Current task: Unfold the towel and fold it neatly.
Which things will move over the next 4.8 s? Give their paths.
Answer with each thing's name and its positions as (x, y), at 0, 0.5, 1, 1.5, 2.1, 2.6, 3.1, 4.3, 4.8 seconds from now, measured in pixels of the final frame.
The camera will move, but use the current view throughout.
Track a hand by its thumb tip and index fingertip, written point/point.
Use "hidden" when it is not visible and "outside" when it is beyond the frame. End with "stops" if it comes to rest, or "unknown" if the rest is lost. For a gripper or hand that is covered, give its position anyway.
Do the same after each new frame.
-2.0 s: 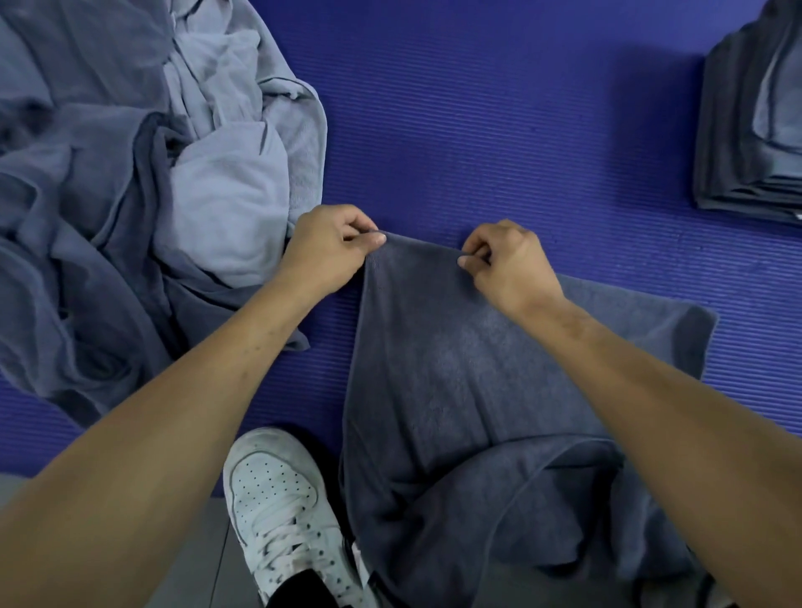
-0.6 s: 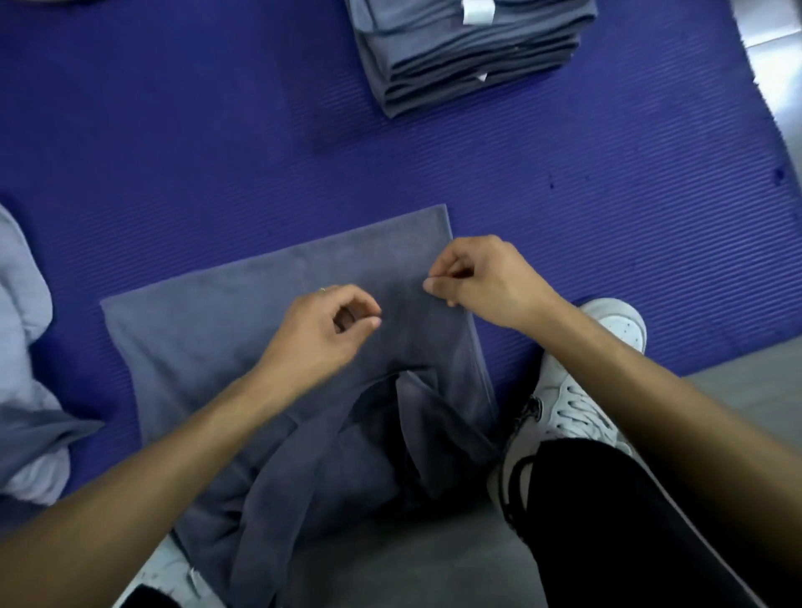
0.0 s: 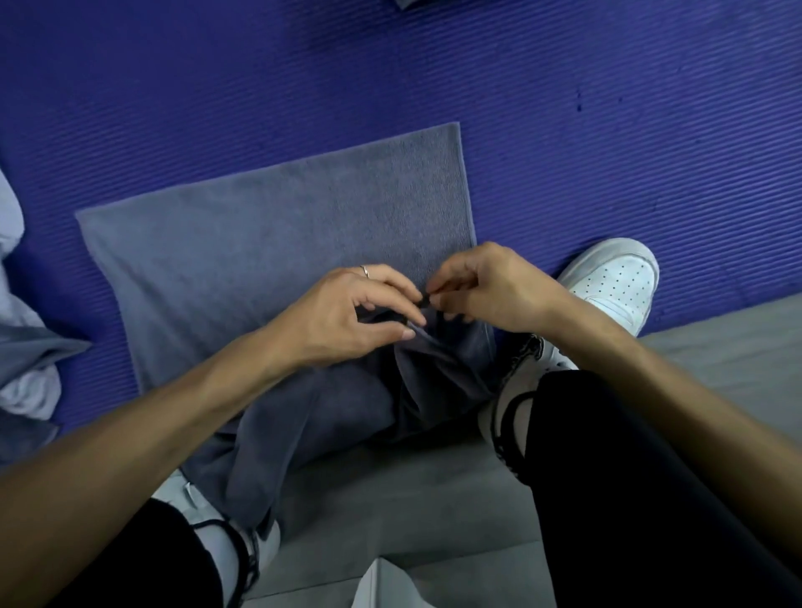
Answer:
dark grey towel: (294, 301) (309, 329) (314, 300) (307, 309) (298, 305) (303, 309) (312, 304) (345, 290) (204, 301)
left hand: (417, 330)/(428, 314) (379, 247)/(382, 245) (408, 192)/(398, 183) (391, 209)/(396, 209) (374, 192)/(379, 189) (380, 204)/(388, 201) (400, 197)/(401, 188) (438, 114)/(428, 120) outside
right hand: (435, 300)/(429, 296) (423, 303)/(421, 295) (425, 222)/(426, 206) (421, 219)/(423, 208) (398, 199)/(395, 204) (403, 200)/(403, 215) (412, 203)/(406, 191) (468, 243)/(471, 259) (485, 229)/(502, 258)

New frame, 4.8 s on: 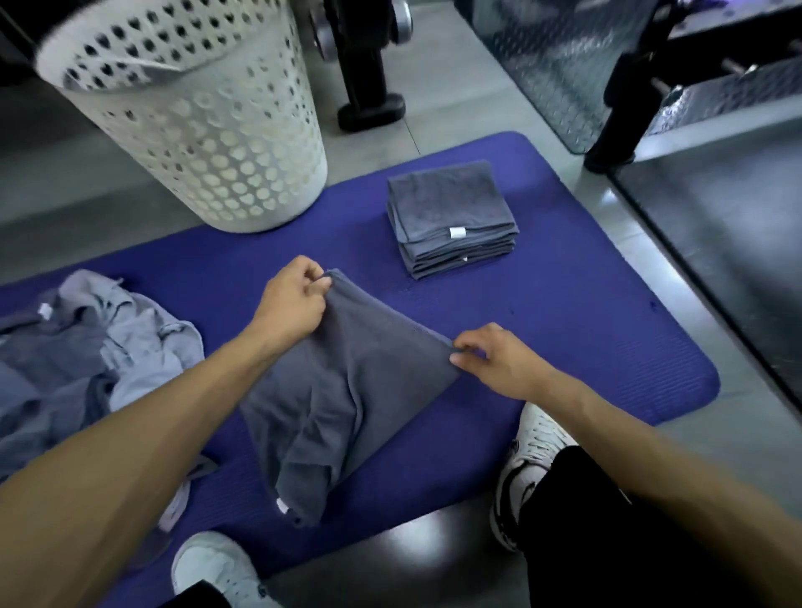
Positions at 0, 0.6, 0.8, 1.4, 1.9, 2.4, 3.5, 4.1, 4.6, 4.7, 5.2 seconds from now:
dark grey towel: (338, 382) (304, 318) (323, 359) (290, 435) (313, 427) (357, 453) (368, 461) (375, 432) (376, 434) (375, 434) (376, 372)
left hand: (325, 275)/(322, 285) (123, 252)/(131, 237) (135, 288)/(133, 274) (80, 280)/(67, 281) (118, 360)/(100, 375) (196, 303)/(197, 317) (288, 441)/(283, 450) (313, 398)/(305, 395) (333, 409)/(322, 399) (333, 410)/(322, 399) (335, 366)/(323, 359)
right hand: (452, 355)/(459, 364) (390, 209)/(393, 229) (437, 209)/(443, 227) (428, 243)/(419, 257) (461, 301)/(450, 267) (437, 254)/(452, 265) (426, 402)/(433, 408) (412, 367)/(417, 359) (405, 381)/(413, 371) (404, 382)/(412, 372) (420, 330)/(424, 326)

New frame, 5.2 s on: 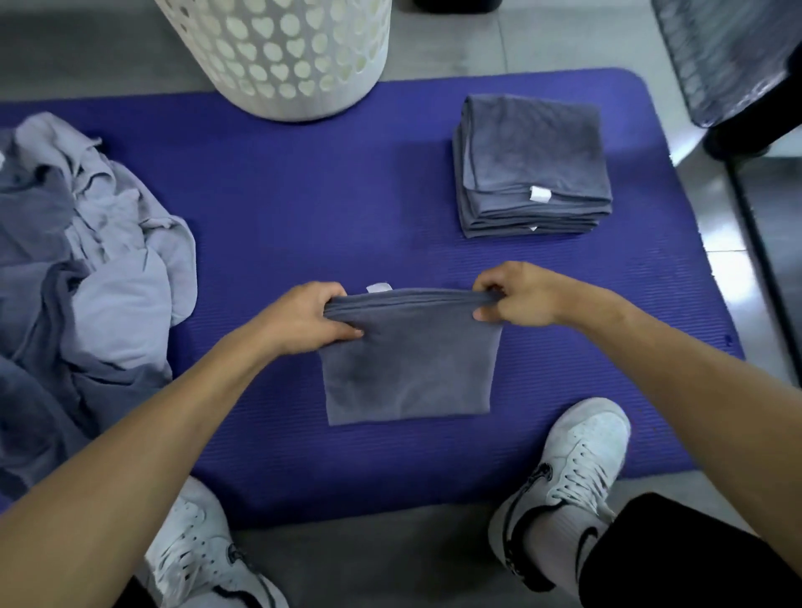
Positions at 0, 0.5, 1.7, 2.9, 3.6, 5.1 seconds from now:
dark grey towel: (411, 355) (493, 324) (519, 139) (518, 140) (511, 143) (527, 149)
left hand: (363, 334)/(349, 322) (467, 258)/(456, 270) (469, 209)/(491, 183) (533, 156)/(534, 120) (512, 143)/(485, 112) (497, 202)/(492, 174)
right hand: (475, 316)/(483, 314) (616, 263)/(617, 274) (588, 212)/(584, 168) (566, 176)/(565, 152) (575, 161)/(592, 143) (587, 217)/(589, 208)

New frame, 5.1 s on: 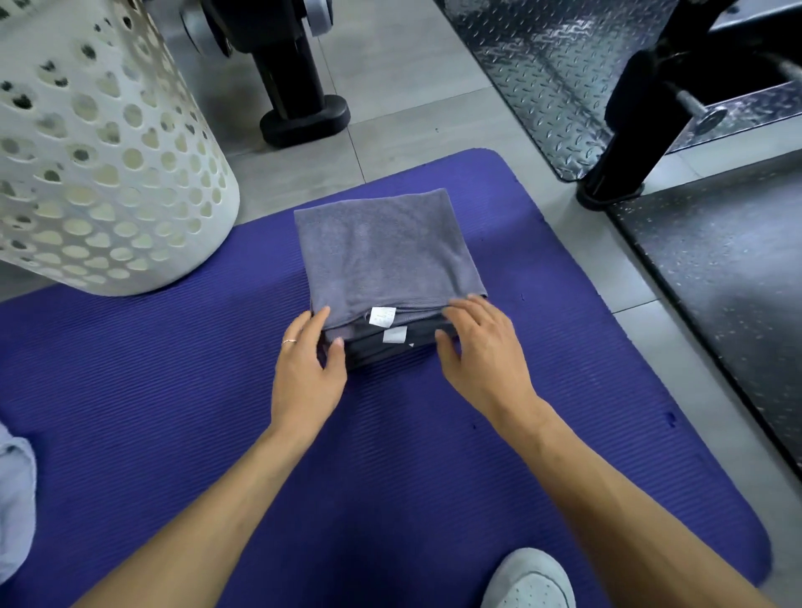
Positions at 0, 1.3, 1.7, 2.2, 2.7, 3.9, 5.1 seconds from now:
dark grey towel: (386, 257) (414, 230) stops
left hand: (339, 342)/(328, 310) outside outside unknown
right hand: (443, 333)/(446, 319) outside outside unknown

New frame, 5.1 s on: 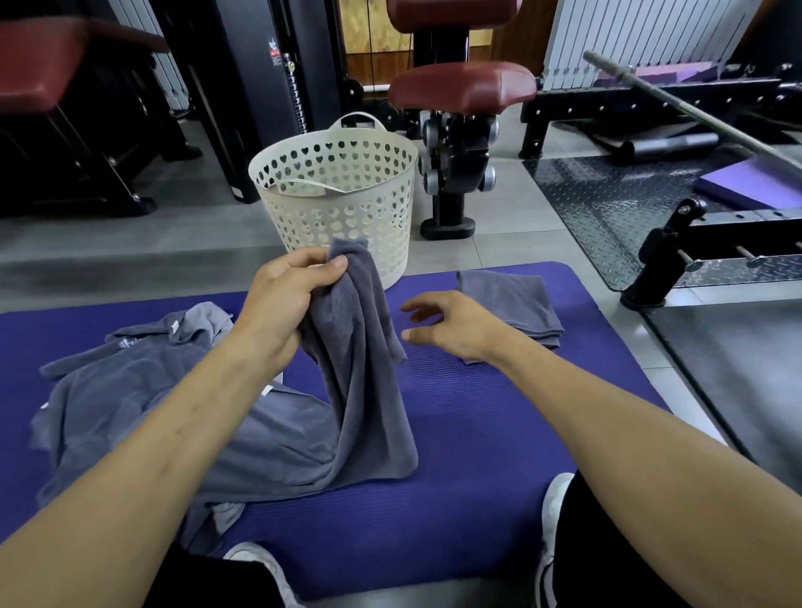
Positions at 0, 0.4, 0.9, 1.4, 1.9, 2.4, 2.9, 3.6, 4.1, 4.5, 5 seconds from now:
dark grey towel with white logo: (326, 420) (324, 414) (331, 435) (313, 422) (310, 423) (327, 423) (334, 421) (337, 229) outside outside outside
left hand: (346, 264)/(350, 262) (334, 276)/(339, 272) (410, 320)/(391, 301) (331, 264)/(321, 258) (336, 301)/(304, 300) (333, 265)/(329, 275) (342, 267)/(335, 288) outside unknown
right hand: (400, 336)/(400, 312) (404, 337)/(404, 344) (400, 301)/(394, 305) (395, 340)/(399, 330) (401, 308)/(408, 319) (434, 286)/(443, 314) (447, 268)/(437, 281) outside unknown

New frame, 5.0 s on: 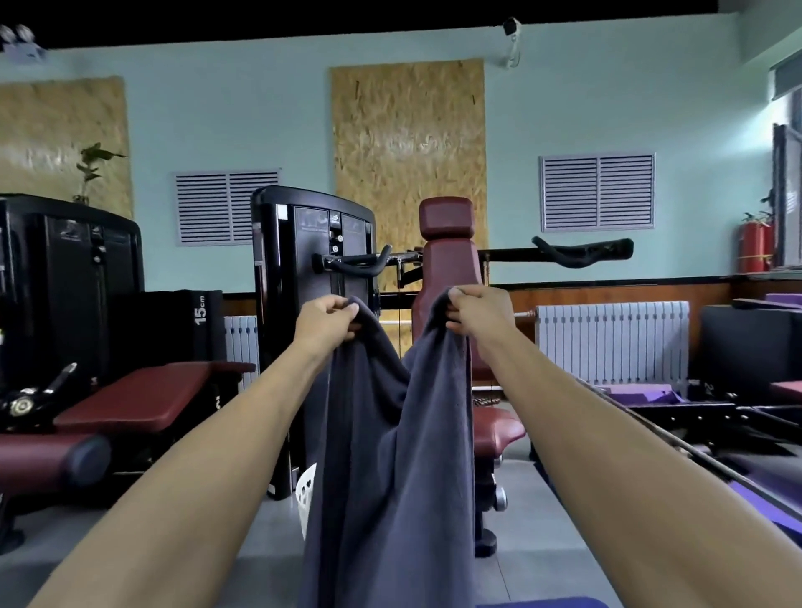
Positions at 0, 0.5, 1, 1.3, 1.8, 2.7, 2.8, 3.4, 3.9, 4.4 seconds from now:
dark grey towel with white logo: (395, 470) (414, 406) (413, 507) outside outside outside outside outside outside outside
left hand: (351, 307)/(356, 307) (340, 283)/(342, 278) (332, 332)/(335, 336) (333, 420)/(339, 421) outside outside outside outside outside outside
right hand: (452, 291)/(446, 291) (452, 272)/(445, 269) (468, 326)/(458, 332) (485, 421)/(469, 432) outside outside outside outside outside outside

